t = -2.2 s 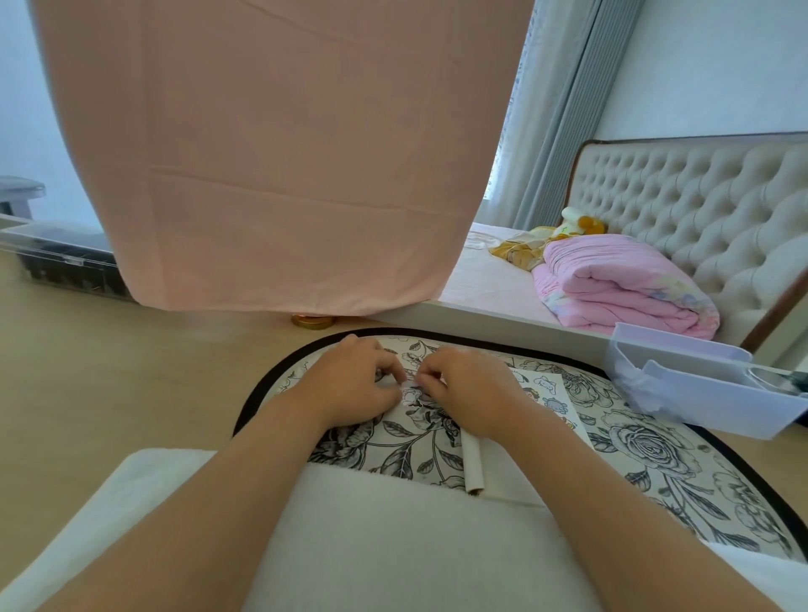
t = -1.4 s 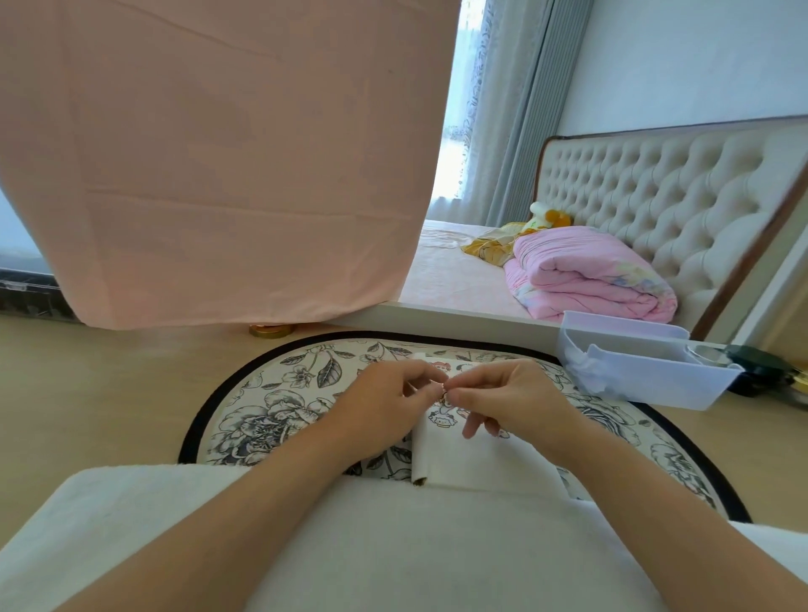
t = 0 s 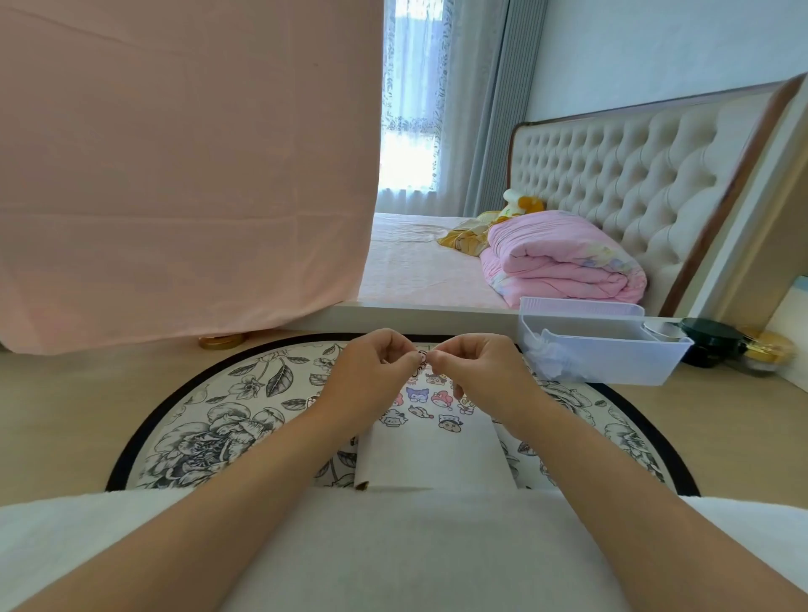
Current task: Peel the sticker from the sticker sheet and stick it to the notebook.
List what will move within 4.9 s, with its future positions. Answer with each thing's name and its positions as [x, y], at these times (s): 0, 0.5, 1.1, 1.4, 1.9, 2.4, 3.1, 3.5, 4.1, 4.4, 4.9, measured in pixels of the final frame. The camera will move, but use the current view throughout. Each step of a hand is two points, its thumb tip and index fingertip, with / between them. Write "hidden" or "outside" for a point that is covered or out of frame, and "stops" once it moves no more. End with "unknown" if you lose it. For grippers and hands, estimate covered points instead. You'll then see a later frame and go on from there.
left hand: [419, 352]/[418, 360] [420, 370]/[417, 380] [412, 363]/[412, 373] [416, 366]/[415, 375] [412, 363]/[413, 372] [413, 371]/[412, 381] [420, 356]/[421, 363] [413, 359]/[419, 373] [406, 362]/[411, 369] [410, 362]/[415, 370] [408, 351]/[410, 347]
right hand: [430, 355]/[430, 362] [427, 368]/[425, 375] [421, 359]/[418, 370] [422, 365]/[420, 374] [422, 361]/[416, 372] [423, 369]/[420, 384] [428, 354]/[419, 367] [419, 354]/[414, 365] [421, 353]/[415, 365] [418, 357]/[412, 366] [427, 352]/[417, 362]

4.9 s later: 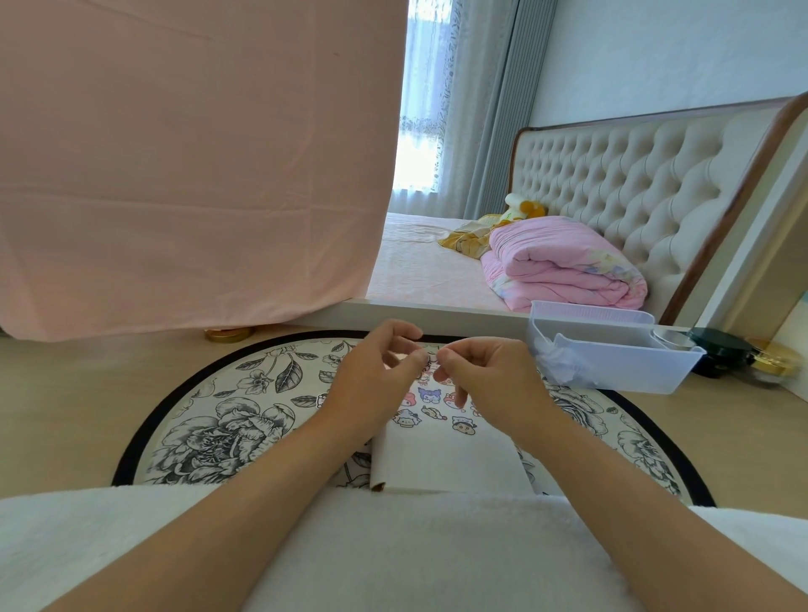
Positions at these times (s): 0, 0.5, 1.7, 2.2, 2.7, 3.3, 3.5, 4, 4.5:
white puppy cartoon sticker: [432, 360] [433, 366] [428, 361] [431, 359] [431, 359] [482, 347] [519, 341] [514, 342] [485, 357]
left hand: [424, 350]/[426, 346] [432, 366]/[429, 373] [428, 363]/[429, 375] [427, 361]/[429, 373] [429, 361]/[431, 372] [484, 347]/[484, 357] [510, 342]/[511, 355] [501, 344]/[507, 354] [477, 360]/[480, 371]
right hand: [443, 352]/[434, 362] [444, 366]/[434, 376] [431, 363]/[426, 371] [439, 358]/[432, 371] [438, 355]/[433, 360] [488, 342]/[485, 351] [535, 331]/[533, 342] [585, 312]/[580, 313] [496, 349]/[489, 344]

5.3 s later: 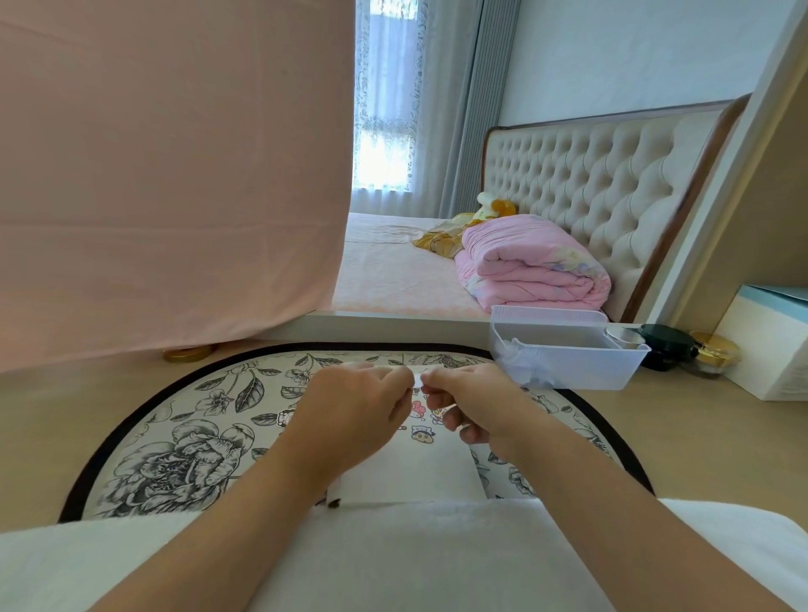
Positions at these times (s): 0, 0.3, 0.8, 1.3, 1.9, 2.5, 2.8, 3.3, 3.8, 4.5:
white puppy cartoon sticker: [417, 380] [429, 396] [417, 405] [415, 383] [438, 378] [397, 437] [395, 443] stops
left hand: [404, 383]/[395, 393] [427, 392]/[417, 375] [410, 391]/[411, 403] [400, 370]/[405, 382] [396, 392]/[406, 354] [366, 454]/[378, 412] [368, 453]/[378, 413] [366, 453]/[386, 433] [361, 460]/[389, 454] [361, 457]/[390, 449]
right hand: [424, 377]/[422, 395] [436, 391]/[435, 409] [424, 392]/[429, 411] [426, 377]/[423, 380] [449, 374]/[448, 382] [395, 429]/[411, 442] [391, 431]/[407, 446] [392, 433]/[402, 447] [443, 427]/[405, 399] [429, 471]/[401, 451]

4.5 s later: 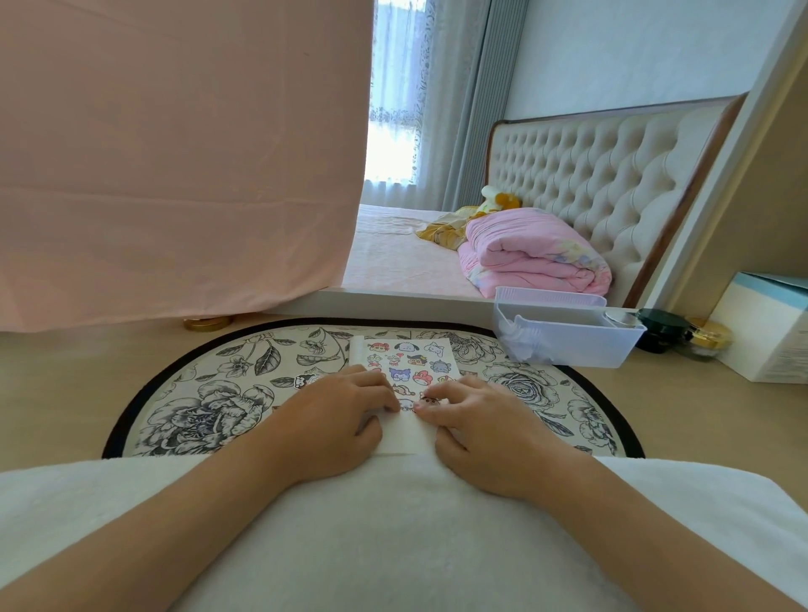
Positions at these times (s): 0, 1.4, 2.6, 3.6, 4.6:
small pale cartoon sticker: hidden hidden hidden [309, 364] [425, 330]
left hand: [375, 413]/[400, 409] [379, 421]/[401, 415] [308, 354]/[327, 343] [307, 374]/[315, 352] [431, 332]/[426, 335]
right hand: [439, 424]/[411, 412] [437, 434]/[411, 408] [376, 380]/[360, 371] [323, 364]/[321, 362] [430, 331]/[427, 327]

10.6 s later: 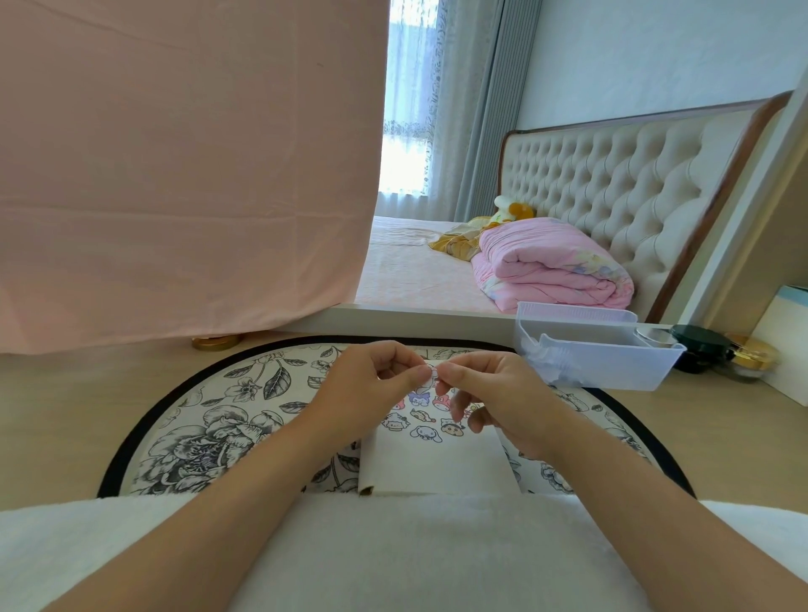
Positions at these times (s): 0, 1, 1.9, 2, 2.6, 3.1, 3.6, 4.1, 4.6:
small pale cartoon sticker: [433, 370] [428, 363] [430, 368] [429, 368] [432, 363] [434, 359] [468, 340] [475, 352] [446, 368]
left hand: [429, 370]/[429, 371] [428, 361]/[436, 369] [426, 371]/[430, 383] [426, 372]/[430, 385] [424, 363]/[433, 373] [440, 361]/[439, 370] [452, 346]/[456, 356] [461, 359]/[470, 368] [436, 355]/[440, 367]
right hand: [438, 369]/[431, 381] [436, 355]/[429, 366] [434, 368]/[428, 375] [434, 369]/[428, 376] [441, 360]/[433, 370] [438, 360]/[436, 361] [550, 309]/[545, 309] [512, 347]/[505, 324] [455, 369]/[452, 368]

